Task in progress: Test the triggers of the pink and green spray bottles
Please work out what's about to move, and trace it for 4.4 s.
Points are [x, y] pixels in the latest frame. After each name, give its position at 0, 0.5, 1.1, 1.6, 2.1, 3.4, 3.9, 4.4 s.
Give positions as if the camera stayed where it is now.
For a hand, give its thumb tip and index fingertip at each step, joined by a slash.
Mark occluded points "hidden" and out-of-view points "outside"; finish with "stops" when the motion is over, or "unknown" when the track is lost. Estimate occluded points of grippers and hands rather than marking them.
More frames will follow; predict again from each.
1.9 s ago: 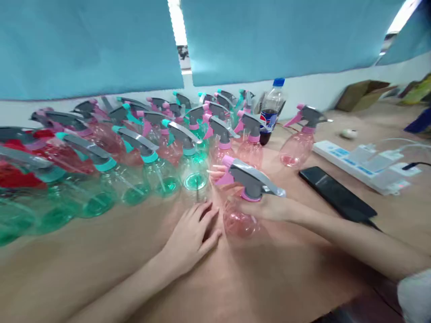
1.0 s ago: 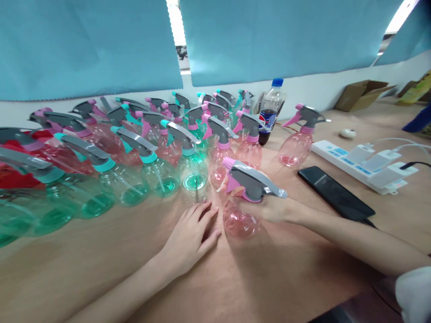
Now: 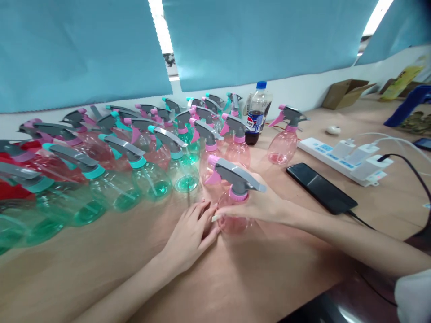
pink spray bottle: [236, 199] [288, 152] [267, 136] [259, 139] stops
pink spray bottle: [286, 138] [286, 138] [286, 138] [286, 138] [286, 138] hidden [298, 133] [295, 164]
left hand: [218, 226]/[219, 211] [273, 210]/[268, 194] [328, 207]/[310, 178] [306, 215]/[297, 188] [301, 214]/[294, 189] [355, 234]/[347, 196] [344, 203]/[336, 184] [275, 199]/[264, 187]
right hand: [217, 215]/[216, 173] [281, 146]/[277, 147] [263, 123]/[266, 129] [256, 130]/[254, 131] [253, 133]/[255, 132] unknown

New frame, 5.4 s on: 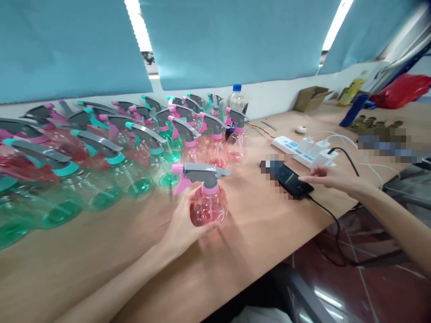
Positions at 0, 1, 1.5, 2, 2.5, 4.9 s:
pink spray bottle: [209, 197] [216, 193] [217, 194] [217, 194] [218, 195] hidden
left hand: [218, 220]/[204, 187] [225, 215]/[212, 185] [225, 216]/[211, 185] [226, 218]/[211, 185] [227, 224]/[210, 182] [194, 219]/[196, 204]

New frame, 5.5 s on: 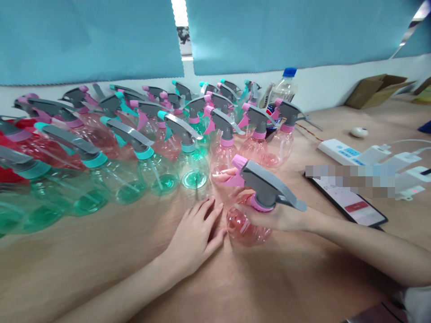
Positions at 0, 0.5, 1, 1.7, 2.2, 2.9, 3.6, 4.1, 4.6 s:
right hand: [240, 208]/[236, 202] [243, 206]/[241, 210] [242, 204]/[249, 214] [240, 206]/[239, 200] [239, 206]/[242, 207] [246, 200]/[238, 188] unknown

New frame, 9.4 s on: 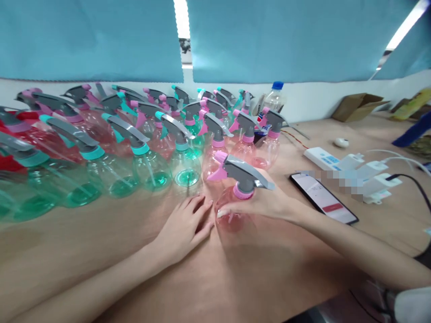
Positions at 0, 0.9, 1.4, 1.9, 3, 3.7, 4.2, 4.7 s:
pink spray bottle: [238, 198] hidden hidden [296, 139] [295, 143] stops
left hand: [213, 221]/[214, 207] [242, 214]/[243, 199] [275, 205]/[275, 190] [276, 205]/[276, 191] [203, 226]/[210, 211] outside unknown

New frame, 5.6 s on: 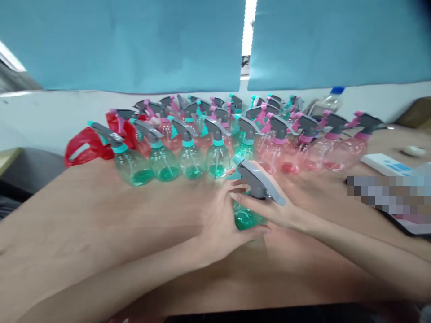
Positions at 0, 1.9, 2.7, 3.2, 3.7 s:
green spray bottle: [251, 203] hidden [298, 174] stops

